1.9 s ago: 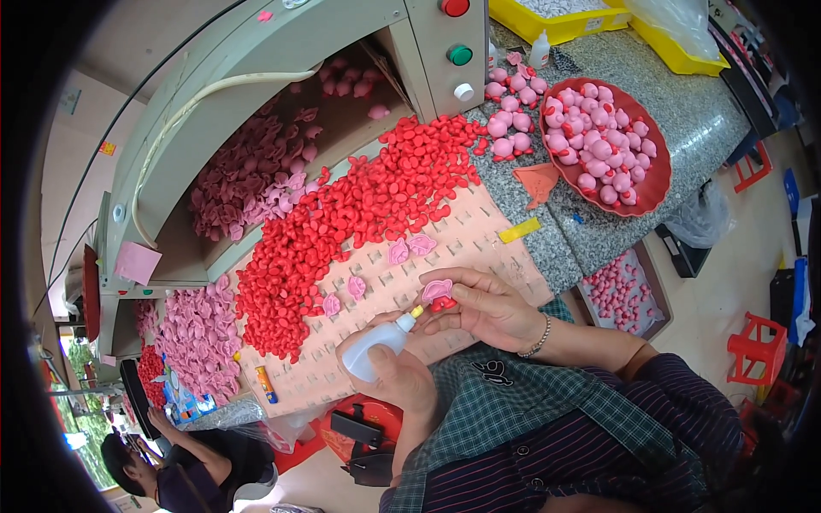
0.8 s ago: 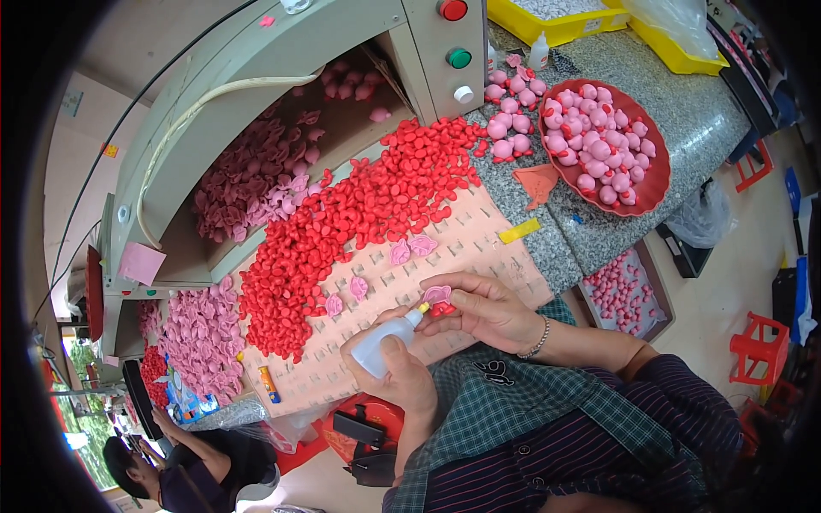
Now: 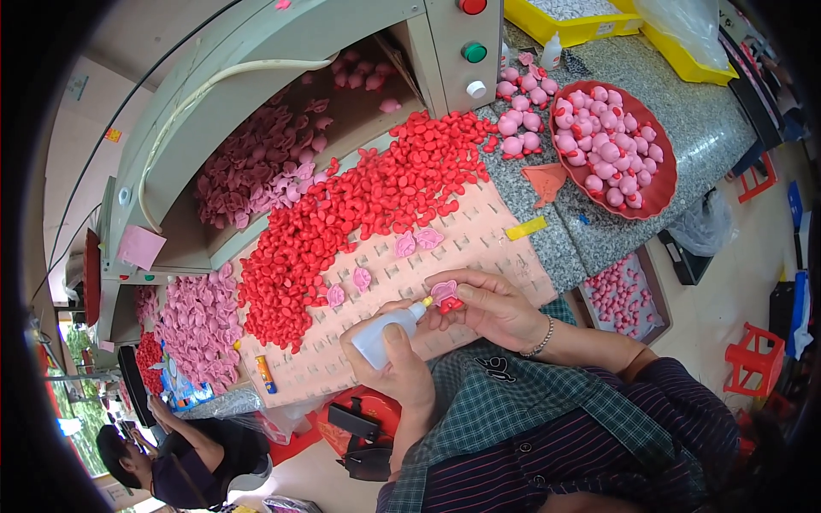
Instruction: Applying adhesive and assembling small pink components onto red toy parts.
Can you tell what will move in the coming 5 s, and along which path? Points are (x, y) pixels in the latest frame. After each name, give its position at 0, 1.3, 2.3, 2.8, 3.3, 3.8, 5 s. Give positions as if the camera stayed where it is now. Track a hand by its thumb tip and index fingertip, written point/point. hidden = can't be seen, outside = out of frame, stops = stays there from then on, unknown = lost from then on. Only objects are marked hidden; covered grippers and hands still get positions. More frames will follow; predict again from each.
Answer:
white glue bottle with yellow nozzle: (387, 336) (384, 336) (393, 350) (397, 348) (400, 348) (398, 347) (397, 341)
left hand: (388, 324)/(378, 320) (383, 323)/(374, 316) (402, 332)/(381, 332) (408, 330)/(383, 331) (413, 328)/(386, 332) (410, 330)/(382, 332) (400, 333)/(383, 327)
right hand: (463, 288)/(430, 280) (467, 283)/(433, 293) (466, 288)/(436, 278) (466, 290)/(437, 278) (467, 287)/(441, 272) stops

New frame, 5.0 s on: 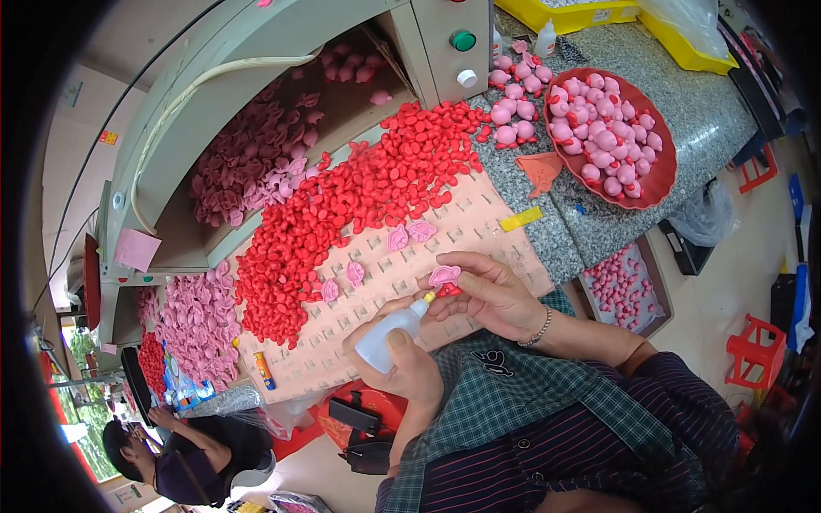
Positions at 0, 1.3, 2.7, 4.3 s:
left hand: (392, 328)/(376, 321) (406, 329)/(378, 330) (400, 319)/(379, 322) (407, 320)/(382, 323)

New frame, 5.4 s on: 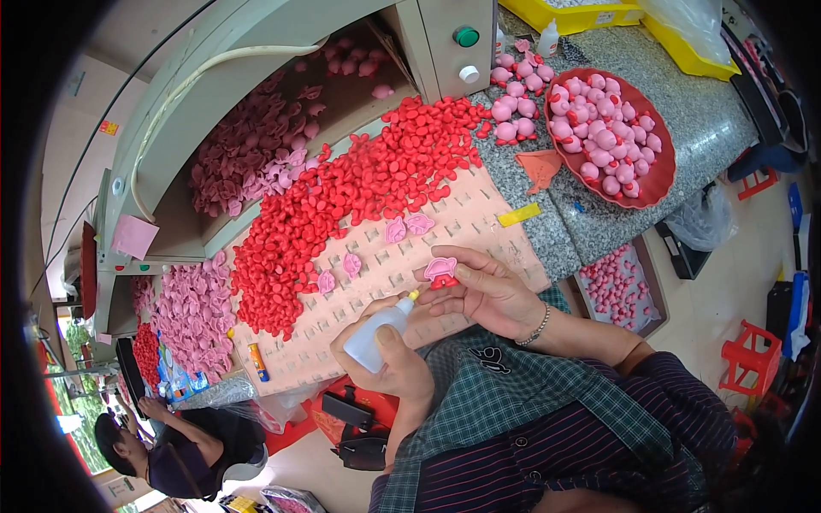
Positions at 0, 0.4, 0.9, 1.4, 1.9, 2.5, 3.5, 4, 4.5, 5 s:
white glue bottle with yellow nozzle: (378, 335) (387, 325) (386, 326) (386, 325) (387, 325) (393, 328) (389, 327) (390, 327) (392, 328) (398, 331)
left hand: (386, 321)/(369, 319) (387, 314)/(375, 311) (386, 316)/(372, 311) (385, 315)/(373, 310) (389, 314)/(376, 311) (399, 315)/(380, 313) (389, 315)/(377, 311) (394, 314)/(379, 311) (399, 319)/(382, 311) (410, 318)/(385, 315)

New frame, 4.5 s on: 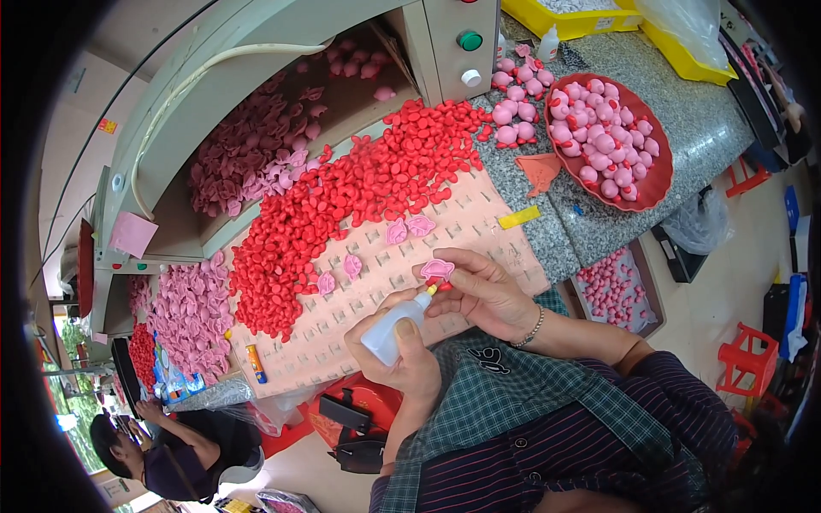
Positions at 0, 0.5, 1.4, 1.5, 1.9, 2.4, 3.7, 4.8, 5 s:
pink toy shell with red feet: (437, 272) (438, 270) (440, 266) (441, 267) (442, 260) (442, 253) (443, 254) (438, 264) (438, 263)
left hand: (402, 320)/(384, 311) (412, 318)/(387, 316) (410, 317)/(389, 312) (413, 315)/(388, 313) (401, 318)/(379, 316) (397, 327)/(380, 318) (407, 319)/(385, 317) (385, 322)/(368, 323) (387, 319)/(369, 319)

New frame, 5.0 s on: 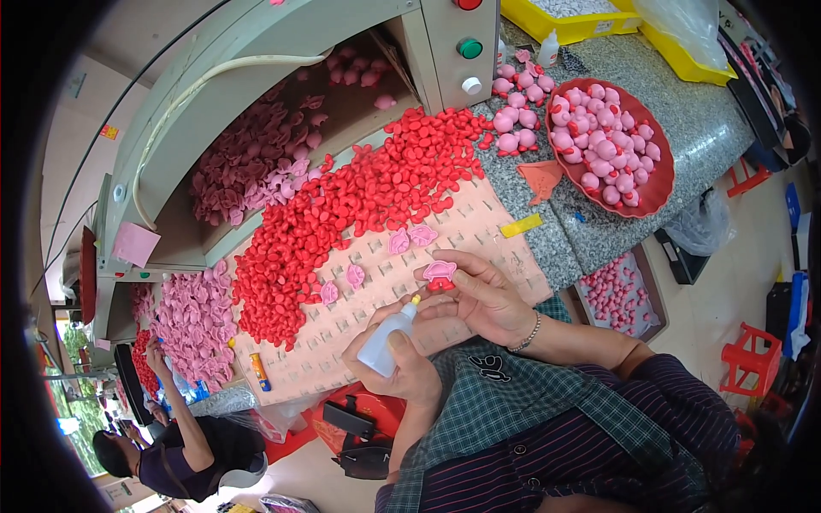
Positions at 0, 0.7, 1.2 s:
white glue bottle with yellow nozzle: (387, 340) (379, 346) (403, 291)
pink toy shell with red feet: (440, 273) (439, 274) (484, 256)
left hand: (390, 330)/(372, 330) (383, 331)/(366, 328) (413, 293)/(397, 274)
right hand: (461, 273)/(436, 252) (460, 273)/(435, 254) (502, 253)/(478, 234)

